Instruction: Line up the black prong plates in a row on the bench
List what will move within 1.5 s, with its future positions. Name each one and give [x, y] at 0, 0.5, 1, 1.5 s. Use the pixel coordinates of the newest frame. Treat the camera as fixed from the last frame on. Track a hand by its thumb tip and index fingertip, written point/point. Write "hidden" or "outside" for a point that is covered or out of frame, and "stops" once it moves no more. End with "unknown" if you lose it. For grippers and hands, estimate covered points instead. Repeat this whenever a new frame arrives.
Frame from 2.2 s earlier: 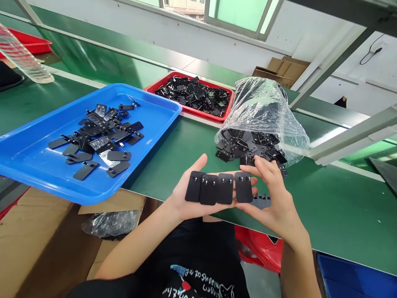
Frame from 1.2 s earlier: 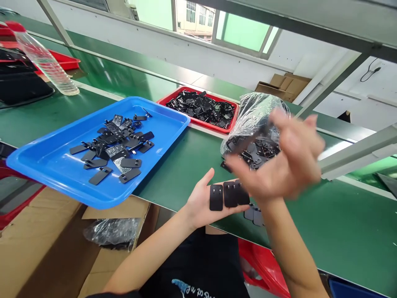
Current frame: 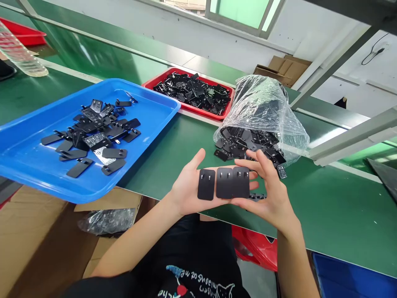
handful of black prong plates: [223, 183] [214, 184] [210, 180] [211, 172]
black prong plate: [241, 182] [257, 148] [262, 128] hidden
left hand: [208, 151]/[248, 167] [206, 152]/[243, 166] [201, 153]/[235, 164] [203, 146]/[238, 157]
right hand: [231, 199]/[258, 152] [230, 160]/[273, 116] [253, 122]/[249, 110] [274, 139]/[259, 134]

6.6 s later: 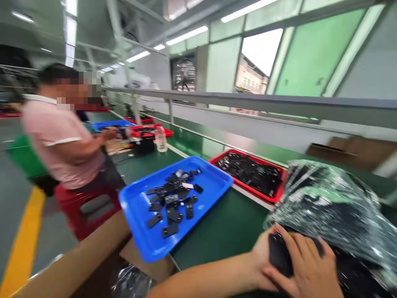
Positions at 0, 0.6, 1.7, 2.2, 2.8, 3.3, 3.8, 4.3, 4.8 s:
handful of black prong plates: [284, 255] [279, 241] [285, 240] [286, 240] [285, 237] [281, 241] [285, 243] [275, 228] [271, 223]
left hand: [275, 219]/[295, 227] [273, 214]/[294, 232] [273, 210]/[306, 229] [273, 209]/[305, 232] [271, 204]/[311, 228] [273, 213]/[300, 234] [275, 213]/[307, 237] [267, 203]/[297, 225] [264, 201]/[286, 214]

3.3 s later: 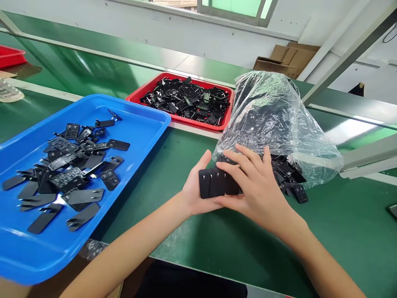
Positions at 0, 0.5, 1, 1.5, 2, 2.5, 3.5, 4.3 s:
handful of black prong plates: [218, 183] [222, 184] [215, 166] [211, 162] [94, 134] hidden hidden hidden
left hand: [211, 152]/[237, 168] [212, 152]/[244, 168] [204, 142]/[235, 153] [201, 141]/[225, 147] [114, 130]/[113, 119] unknown
right hand: [215, 194]/[219, 167] [222, 196]/[223, 165] [265, 159]/[260, 149] [269, 159]/[264, 150] [275, 163]/[268, 153] [216, 182]/[214, 169] [227, 186]/[223, 177] [216, 241]/[208, 240]

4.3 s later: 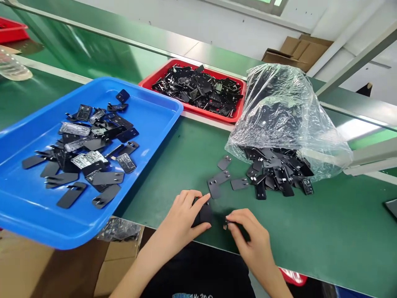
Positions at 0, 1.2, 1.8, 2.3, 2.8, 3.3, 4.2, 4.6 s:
black prong plate: [203, 214] [180, 205] [197, 202] [185, 195] stops
black prong plate: [231, 225] [196, 204] [211, 204] [207, 202] [202, 199] [197, 197] stops
black prong plate: [214, 188] [214, 188] hidden hidden hidden [205, 196] stops
black prong plate: [239, 184] [239, 184] [245, 186] [221, 202] [226, 204] [223, 203] [218, 201] [218, 201]
black prong plate: [225, 163] [225, 163] [225, 163] [229, 161] [235, 210] [238, 210] [230, 203] [226, 204]
black prong plate: hidden hidden hidden hidden hidden [260, 217] [246, 208] [246, 209]
black prong plate: hidden hidden hidden hidden hidden hidden [264, 208] [261, 216]
left hand: [205, 222]/[210, 198] [185, 211]/[189, 192] [203, 207]/[206, 191] [218, 219]/[223, 207] [215, 220]/[222, 207] [226, 225]/[231, 217] [250, 234]/[251, 220] [260, 247]/[265, 230]
right hand: [232, 221]/[224, 220] [209, 216]/[206, 201] [237, 211]/[235, 194] [225, 182]/[222, 166] [246, 236]/[234, 222] [271, 218]/[261, 217] [266, 224]/[256, 215] [270, 190]/[263, 179]

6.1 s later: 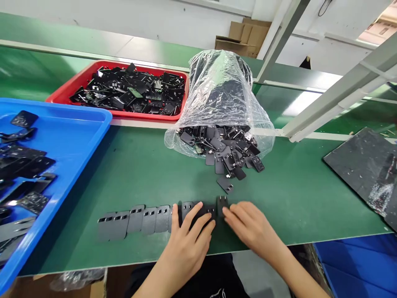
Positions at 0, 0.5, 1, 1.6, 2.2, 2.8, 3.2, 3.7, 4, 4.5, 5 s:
black prong plate: [209, 214] [199, 208] [198, 209] hidden hidden hidden hidden hidden hidden hidden [195, 210]
black prong plate: [222, 206] [217, 210] [211, 208] [207, 217] stops
black prong plate: [225, 185] [241, 193] [227, 211] [219, 213] stops
black prong plate: hidden [240, 172] [247, 173] [243, 208] [249, 212] [243, 212] stops
black prong plate: hidden hidden hidden hidden [258, 204] [249, 211] stops
black prong plate: hidden hidden hidden [262, 162] [262, 162] [259, 160] [262, 201] [261, 209] stops
black prong plate: hidden hidden hidden hidden hidden hidden [214, 163] [206, 173] [204, 174] [246, 185] [277, 206]
black prong plate: hidden hidden hidden hidden hidden hidden hidden [225, 173] [221, 175] [270, 202] [293, 206]
left hand: [212, 235]/[217, 225] [221, 231]/[225, 224] [235, 233]/[237, 223] [233, 172]/[230, 175] [246, 196]/[245, 199] [238, 191]/[235, 190] [214, 168]/[214, 159] [210, 181]/[210, 168] [209, 180]/[207, 170] [255, 195]/[248, 178] [285, 221]/[274, 201]
right hand: [229, 214]/[222, 209] [242, 195]/[234, 196] [244, 172]/[244, 175] [248, 219]/[244, 209] [272, 211]/[271, 204] [256, 166]/[260, 166] [264, 189]/[271, 198] [234, 169]/[226, 161] [223, 178]/[220, 174] [269, 200]/[265, 196] [294, 208]/[289, 196]

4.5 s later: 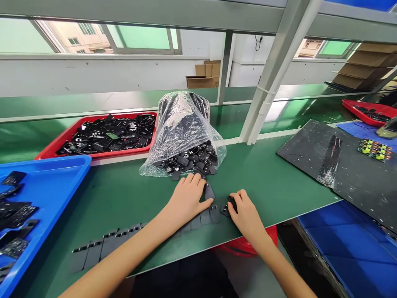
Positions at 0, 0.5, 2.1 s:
black prong plate: [208, 193] [240, 205] [231, 208]
black prong plate: [232, 203] [249, 201] [248, 195]
left hand: [211, 198]/[205, 186] [243, 216]/[232, 201] [174, 193]/[178, 187]
right hand: [230, 201]/[227, 198] [249, 202]/[245, 193] [253, 194]/[246, 188]

